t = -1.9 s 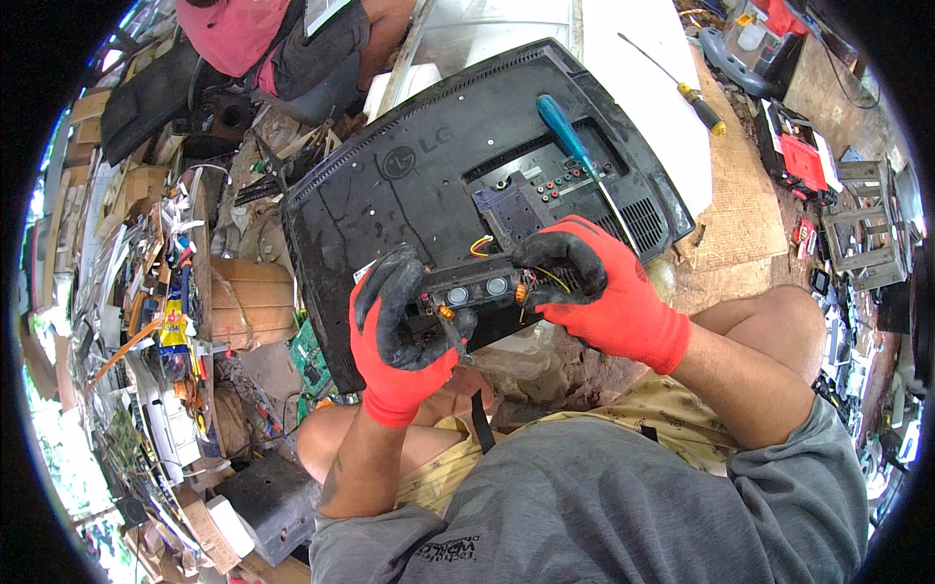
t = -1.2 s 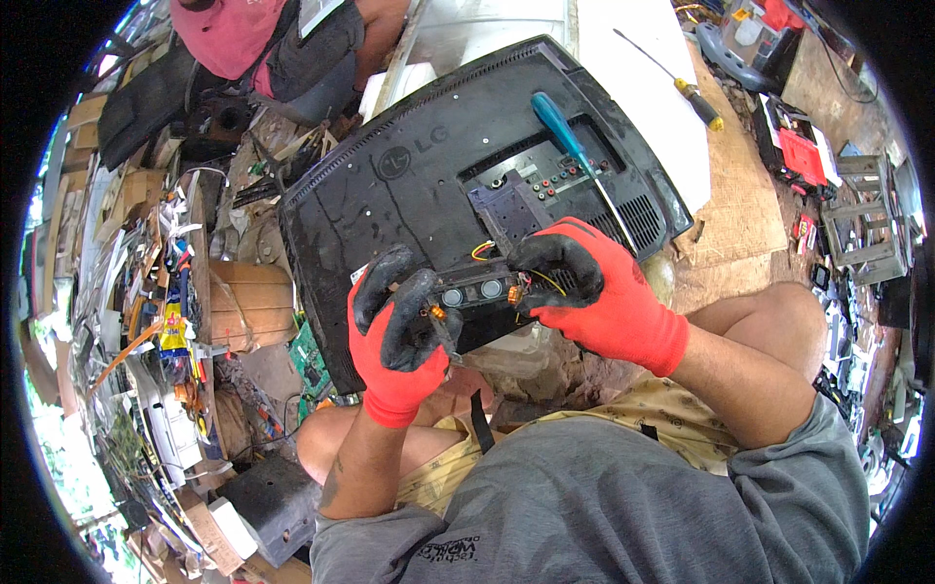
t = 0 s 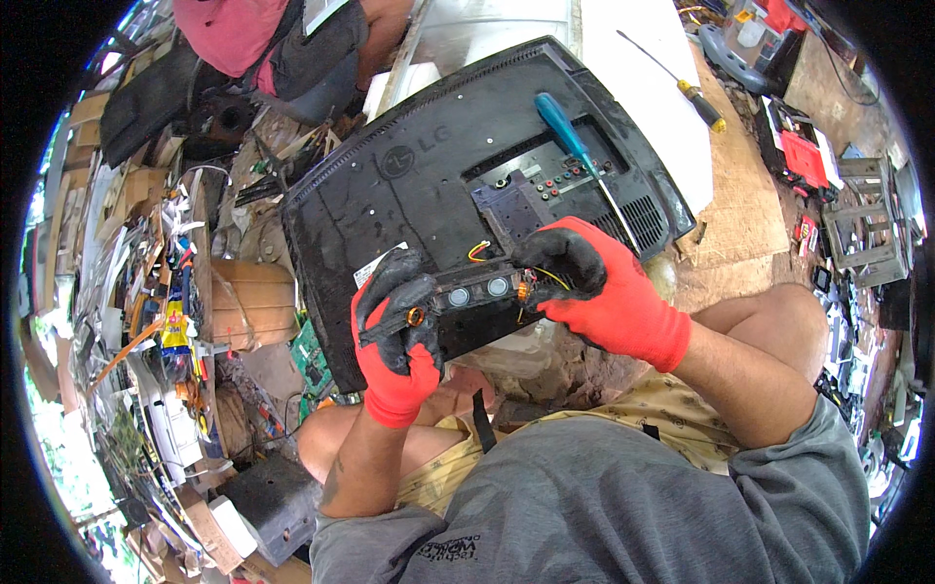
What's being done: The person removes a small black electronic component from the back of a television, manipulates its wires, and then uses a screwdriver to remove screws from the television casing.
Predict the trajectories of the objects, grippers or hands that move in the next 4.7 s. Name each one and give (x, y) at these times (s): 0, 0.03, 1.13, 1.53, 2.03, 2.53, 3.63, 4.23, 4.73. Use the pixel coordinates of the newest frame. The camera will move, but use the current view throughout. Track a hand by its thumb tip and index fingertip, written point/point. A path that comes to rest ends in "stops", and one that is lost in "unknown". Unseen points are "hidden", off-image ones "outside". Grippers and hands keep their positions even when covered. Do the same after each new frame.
black speaker module with exposed copper coils and wires: (473, 291) (473, 291) (477, 289) (475, 291) (471, 298) (466, 295) (415, 236) (431, 268) (434, 276)
left hand: (424, 322)/(425, 283) (425, 322)/(425, 284) (438, 316)/(427, 282) (436, 311)/(420, 280) (425, 304)/(409, 272) (396, 280)/(394, 242) (373, 248)/(408, 223) (410, 288)/(400, 257) (396, 272)/(413, 247)
right hand: (549, 308)/(530, 252) (549, 308)/(529, 252) (546, 305)/(531, 250) (535, 304)/(531, 259) (533, 311)/(532, 275) (534, 308)/(535, 281) (532, 273)/(515, 268) (529, 308)/(515, 233) (535, 315)/(520, 280)

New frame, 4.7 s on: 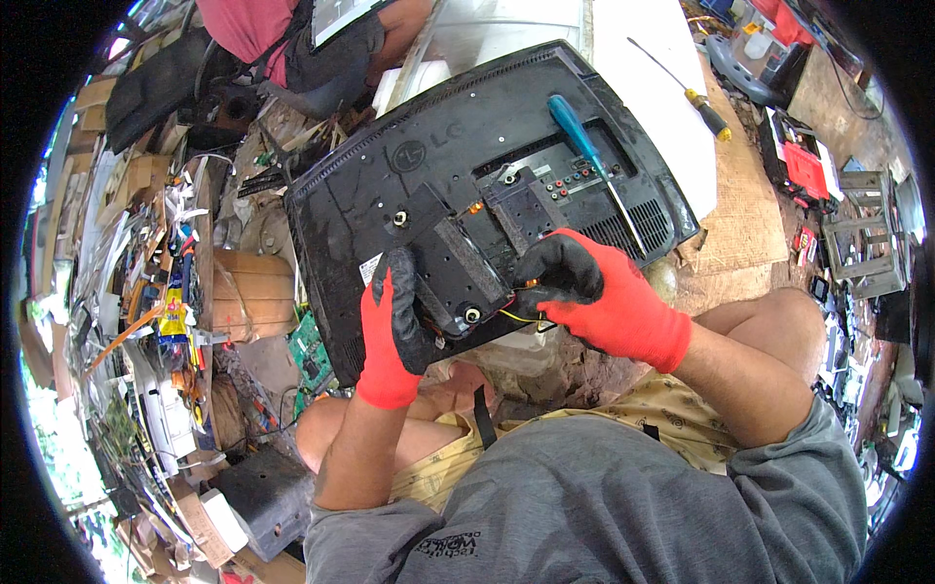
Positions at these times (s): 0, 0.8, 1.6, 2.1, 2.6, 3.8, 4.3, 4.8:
black speaker module with exposed copper coils and wires: (446, 269) (466, 291) (453, 284) (447, 281) (444, 280) (456, 291) (467, 291) (481, 290)
left hand: (407, 264)/(424, 241) (433, 266)/(451, 250) (408, 262)/(435, 246) (402, 263)/(428, 243) (399, 260)/(429, 240) (429, 275)/(431, 253) (432, 273)/(448, 262) (442, 262)/(471, 251)
right hand: (545, 311)/(531, 276) (533, 335)/(520, 315) (541, 345)/(508, 310) (544, 352)/(509, 307) (546, 350)/(514, 307) (535, 352)/(520, 304) (538, 357)/(521, 320) (537, 340)/(530, 313)

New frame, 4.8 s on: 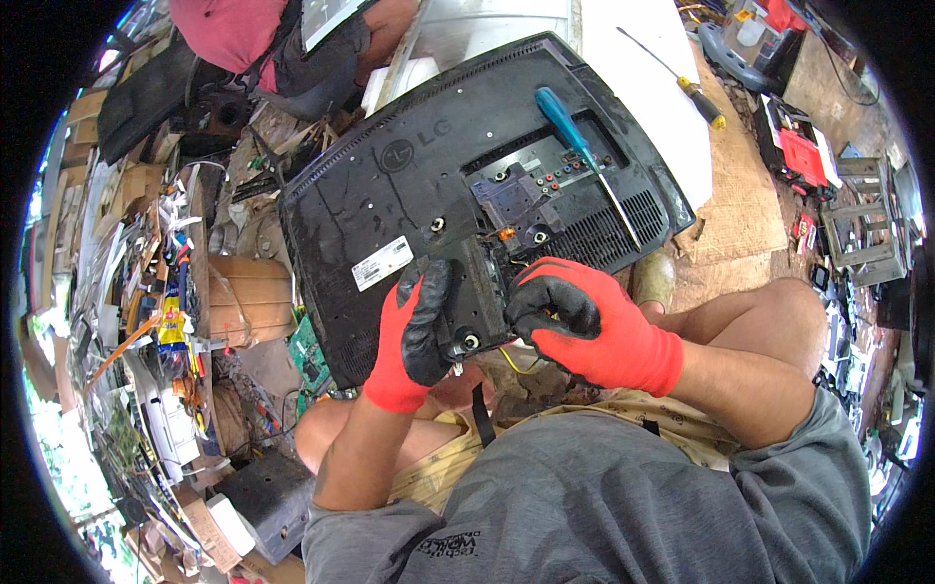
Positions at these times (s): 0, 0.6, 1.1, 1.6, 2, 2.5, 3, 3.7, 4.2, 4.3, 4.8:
black speaker module with exposed copper coils and wires: (470, 289) (454, 276) (458, 276) (387, 296) (470, 390) (488, 399) (483, 397) (426, 295) (428, 296) (421, 303) (197, 332)
closed black speaker module with two grommets: (516, 206) (516, 206) (516, 206) (516, 206) (516, 206) (516, 206) (516, 206) (516, 206) (516, 206) (516, 206) (322, 341)
left hand: (431, 262)/(461, 249) (417, 258)/(452, 243) (418, 259)/(452, 242) (387, 330)/(347, 274) (426, 431)/(430, 357) (454, 473)/(453, 368) (455, 460)/(451, 365) (384, 291)/(394, 259) (369, 279)/(418, 263) (369, 284)/(420, 270) (169, 345)/(169, 301)
right hand: (529, 338)/(520, 311) (520, 337)/(492, 269) (530, 317)/(500, 281) (534, 332)/(508, 284) (543, 325)/(507, 275) (548, 324)/(518, 282) (547, 325)/(519, 281) (547, 300)/(524, 248) (536, 331)/(514, 279) (532, 346)/(508, 290) (523, 344)/(502, 284)

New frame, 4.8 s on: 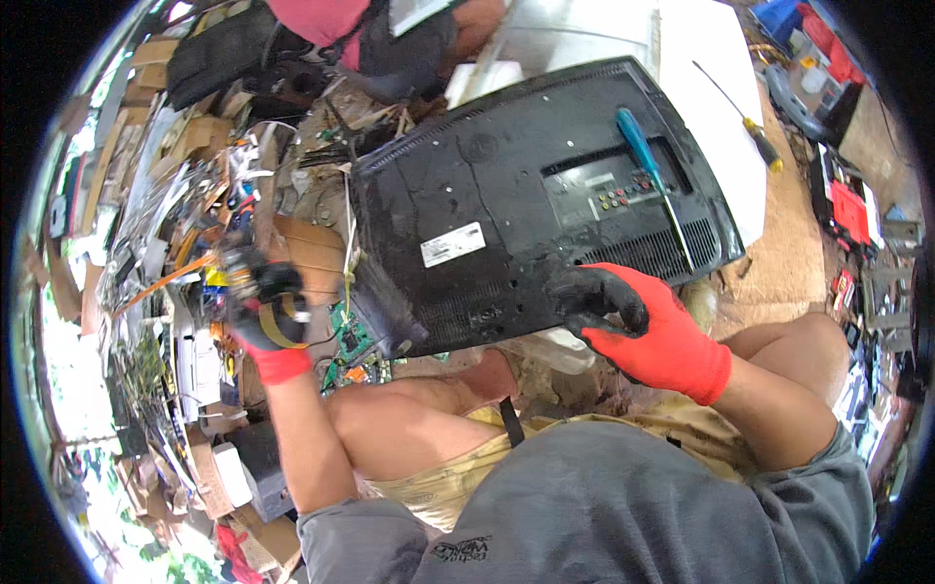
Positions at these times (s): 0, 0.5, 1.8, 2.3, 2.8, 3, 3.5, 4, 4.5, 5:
black speaker module with exposed copper coils and wires: (256, 277) (392, 195) (522, 232) (529, 260) (529, 261) (532, 267) (545, 282) (555, 279) stops
closed black speaker module with two grommets: (386, 307) (425, 295) stops
left hand: (224, 284)/(233, 243) (354, 205)/(376, 175) (491, 242)/(501, 221) (544, 292)/(522, 242) (538, 290)/(534, 268) (539, 294)/(534, 276) (544, 286)/(537, 267) (551, 292)/(541, 265) (551, 287)/(545, 269) (536, 273)/(528, 255)
right hand: (582, 335)/(572, 277) (561, 307)/(548, 256) (587, 269)/(582, 223) (578, 302)/(573, 243) (574, 312)/(572, 255) (576, 318)/(573, 266) (570, 326)/(571, 270) (570, 321)/(573, 266) (573, 319)/(575, 271) (573, 310)/(573, 257)

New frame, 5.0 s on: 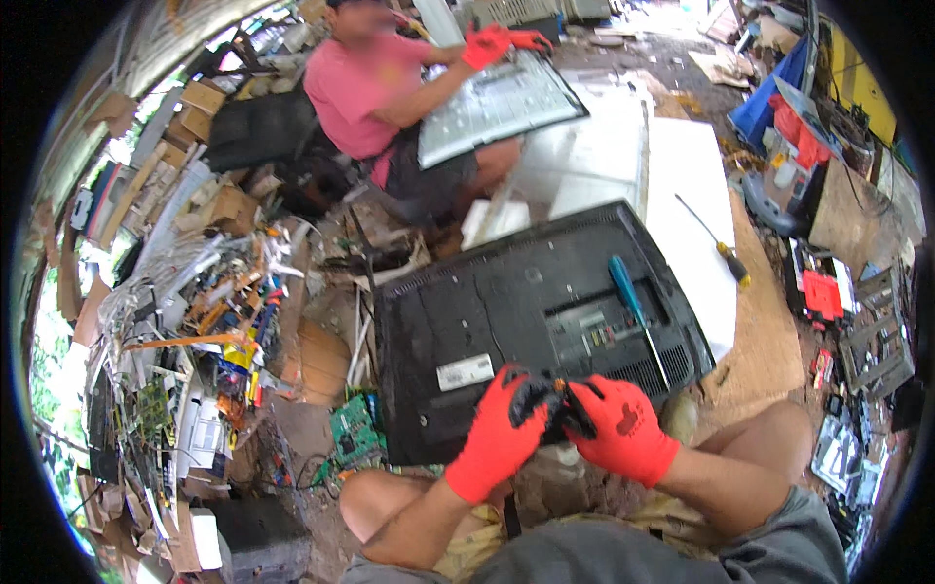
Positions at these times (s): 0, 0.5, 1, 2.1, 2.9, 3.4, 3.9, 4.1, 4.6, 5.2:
black speaker module with exposed copper coils and wires: (552, 401) (546, 400) (584, 392) (546, 401) (541, 407) (529, 396) (560, 390) (567, 393) (572, 393) (581, 404)
left hand: (540, 400)/(534, 385) (544, 399)/(544, 388) (563, 388)/(548, 368) (540, 394)/(542, 386) (522, 397)/(526, 384) (519, 380)/(524, 372) (552, 395)/(552, 376) (562, 407)/(563, 379) (564, 405)/(566, 382) (571, 404)/(571, 389)
right hand: (569, 429)/(571, 387) (570, 429)/(569, 384) (595, 410)/(588, 373) (561, 426)/(570, 382) (553, 427)/(561, 390) (545, 427)/(559, 383) (573, 417)/(577, 377) (578, 416)/(577, 376) (585, 419)/(581, 375) (606, 384)/(588, 372)

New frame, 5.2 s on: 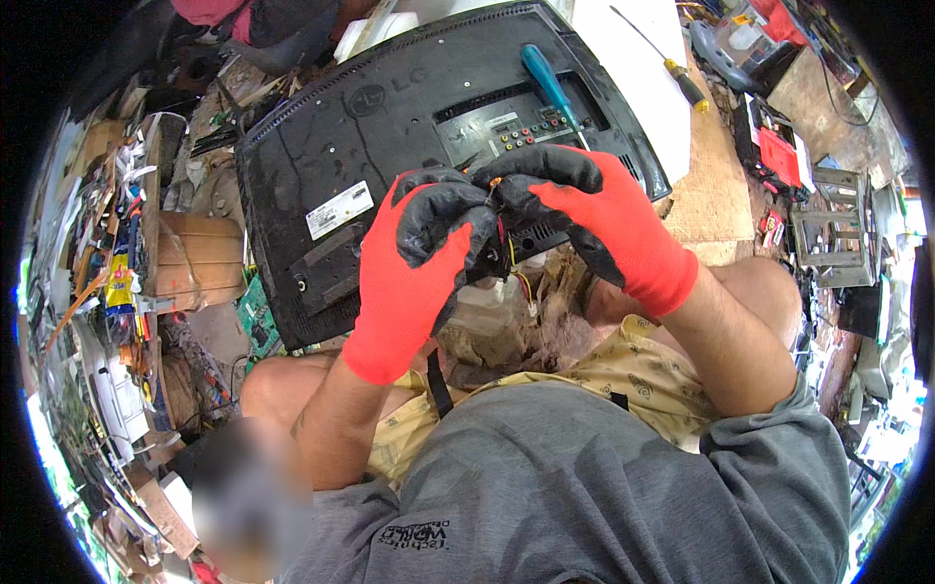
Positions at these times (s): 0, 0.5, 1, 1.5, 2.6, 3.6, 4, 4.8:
black speaker module with exposed copper coils and wires: (491, 226) (479, 221) (478, 217) (484, 217) (453, 219) (477, 281) (486, 286) (485, 285)
left hand: (475, 228)/(473, 204) (453, 221)/(460, 201) (463, 217)/(464, 192) (473, 220)/(469, 194) (486, 294)/(425, 142) (475, 381)/(480, 196) (485, 377)/(489, 195) (487, 379)/(484, 199)
right hand: (526, 194)/(497, 179) (524, 184)/(491, 177) (517, 213)/(482, 166) (518, 212)/(484, 175) (551, 190)/(519, 150) (531, 224)/(500, 211) (524, 204)/(498, 208) (532, 230)/(497, 204)

